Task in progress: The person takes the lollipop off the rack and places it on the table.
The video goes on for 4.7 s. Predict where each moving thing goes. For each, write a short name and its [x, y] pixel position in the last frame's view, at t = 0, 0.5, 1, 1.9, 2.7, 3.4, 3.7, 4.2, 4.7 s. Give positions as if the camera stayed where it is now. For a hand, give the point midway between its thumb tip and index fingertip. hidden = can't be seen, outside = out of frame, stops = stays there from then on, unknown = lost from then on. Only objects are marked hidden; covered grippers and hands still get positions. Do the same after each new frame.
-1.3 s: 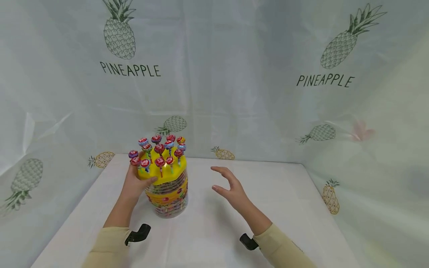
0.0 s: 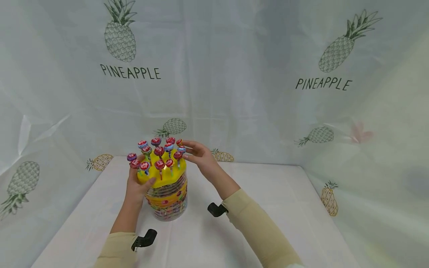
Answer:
orange lollipop with green stick: [180, 144] [181, 143] [194, 137] [201, 168] [204, 184] [205, 195] stops
right hand: [181, 149] [180, 147] [194, 138] [201, 169] [204, 186] [203, 197] [202, 197] [202, 197] [206, 186]

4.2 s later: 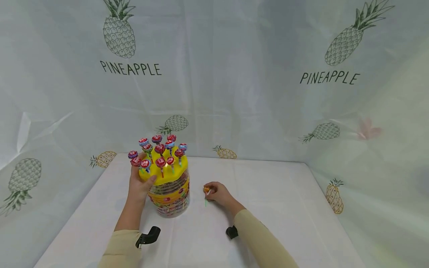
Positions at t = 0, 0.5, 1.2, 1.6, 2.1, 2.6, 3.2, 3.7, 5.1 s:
blue lollipop: [182, 148] [182, 148] [182, 148] [182, 148] [182, 147] [193, 145] [205, 168] [212, 182] [210, 191]
right hand: [205, 195] [208, 184] [194, 156] [185, 156] [182, 153] [193, 149] [206, 171] [212, 183] [209, 194]

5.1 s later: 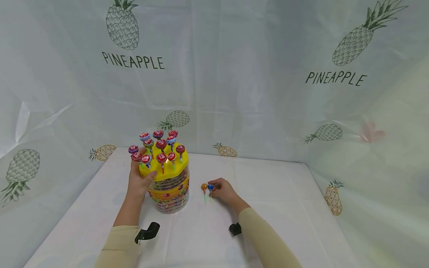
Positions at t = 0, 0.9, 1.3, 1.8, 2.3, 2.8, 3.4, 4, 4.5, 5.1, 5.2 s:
dark red lollipop: [180, 150] [180, 150] [180, 150] [180, 150] [181, 150] [180, 150] [197, 147] [211, 157] [218, 170] [219, 184] [219, 185]
right hand: [209, 192] [209, 176] [198, 162] [186, 158] [178, 161] [178, 160] [195, 155] [210, 163] [217, 174] [218, 187] [218, 189]

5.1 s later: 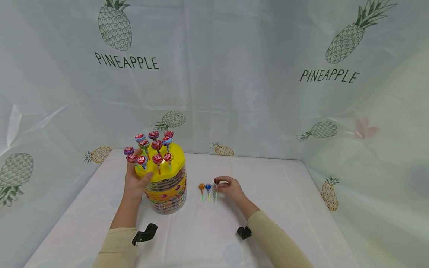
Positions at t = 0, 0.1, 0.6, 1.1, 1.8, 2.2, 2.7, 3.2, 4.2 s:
right hand: [216, 186] [215, 188] [214, 192] [212, 192] [214, 190] [213, 191] [211, 171] [195, 161] [166, 171]

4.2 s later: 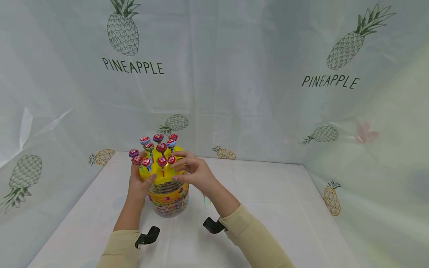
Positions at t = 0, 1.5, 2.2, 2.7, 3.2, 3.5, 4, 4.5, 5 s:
red and orange lollipop: [172, 161] [200, 163] [215, 179] [222, 186] [223, 191] stops
right hand: [171, 173] [199, 172] [214, 183] [221, 188] [222, 193] stops

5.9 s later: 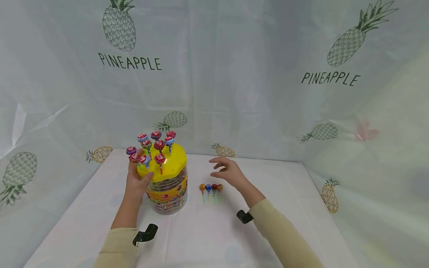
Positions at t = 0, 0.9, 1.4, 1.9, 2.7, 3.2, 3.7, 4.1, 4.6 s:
red lollipop with yellow stick: [171, 135] [171, 135] [170, 136] [174, 134] [203, 145] [216, 164] [222, 180] [226, 186] [228, 189]
right hand: [211, 169] [180, 147] [168, 145] [171, 141] [202, 149] [216, 168] [222, 183] [226, 189] [227, 192]

